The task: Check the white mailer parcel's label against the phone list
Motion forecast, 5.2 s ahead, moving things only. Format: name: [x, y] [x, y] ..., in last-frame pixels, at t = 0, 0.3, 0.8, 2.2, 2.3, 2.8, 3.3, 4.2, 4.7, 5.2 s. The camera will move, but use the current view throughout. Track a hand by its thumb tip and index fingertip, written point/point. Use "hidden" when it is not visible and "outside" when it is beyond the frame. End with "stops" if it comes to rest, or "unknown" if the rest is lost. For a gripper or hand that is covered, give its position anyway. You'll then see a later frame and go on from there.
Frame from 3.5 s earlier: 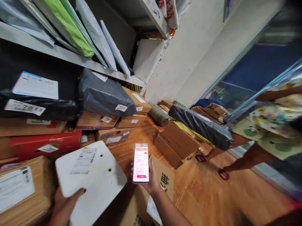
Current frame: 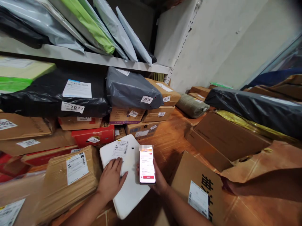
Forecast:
left hand: [126, 171]/[122, 159] [126, 171]/[124, 159] [127, 172]/[126, 161] [127, 165]/[121, 153] [127, 164]/[121, 153] [126, 164]/[121, 153] [127, 165]/[124, 153] stops

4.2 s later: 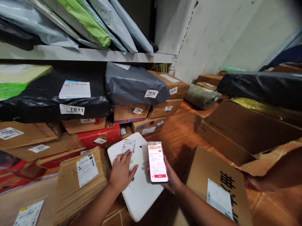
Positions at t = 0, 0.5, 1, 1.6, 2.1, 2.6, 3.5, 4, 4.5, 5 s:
smartphone with lit screen: [158, 163] [157, 163] [157, 163] [157, 163] [155, 164] [161, 184] outside outside [160, 225] outside
left hand: [136, 164]/[132, 152] [135, 164]/[132, 152] [136, 165]/[132, 152] [139, 165]/[132, 153] [137, 163]/[132, 153] [139, 172]/[138, 162] [148, 187]/[152, 188] [150, 188]/[156, 192] [149, 186]/[155, 187] [156, 196]/[161, 197]
right hand: [162, 155]/[149, 160] [163, 155]/[148, 160] [164, 154]/[149, 159] [163, 154]/[149, 160] [155, 168]/[154, 155] [165, 214]/[160, 171] [168, 216]/[158, 194] [168, 219]/[157, 197] [169, 214]/[158, 197] [172, 198]/[154, 200]

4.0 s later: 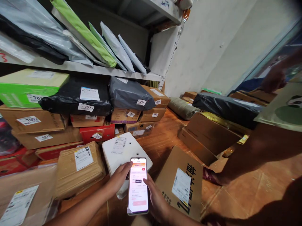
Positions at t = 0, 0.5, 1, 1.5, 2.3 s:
left hand: [134, 161]/[138, 168] [134, 161]/[138, 166] [137, 165]/[141, 171] stops
right hand: [143, 178]/[139, 172] [144, 176]/[139, 171] [148, 170]/[137, 176] [148, 171]/[138, 176] [148, 172]/[138, 178]

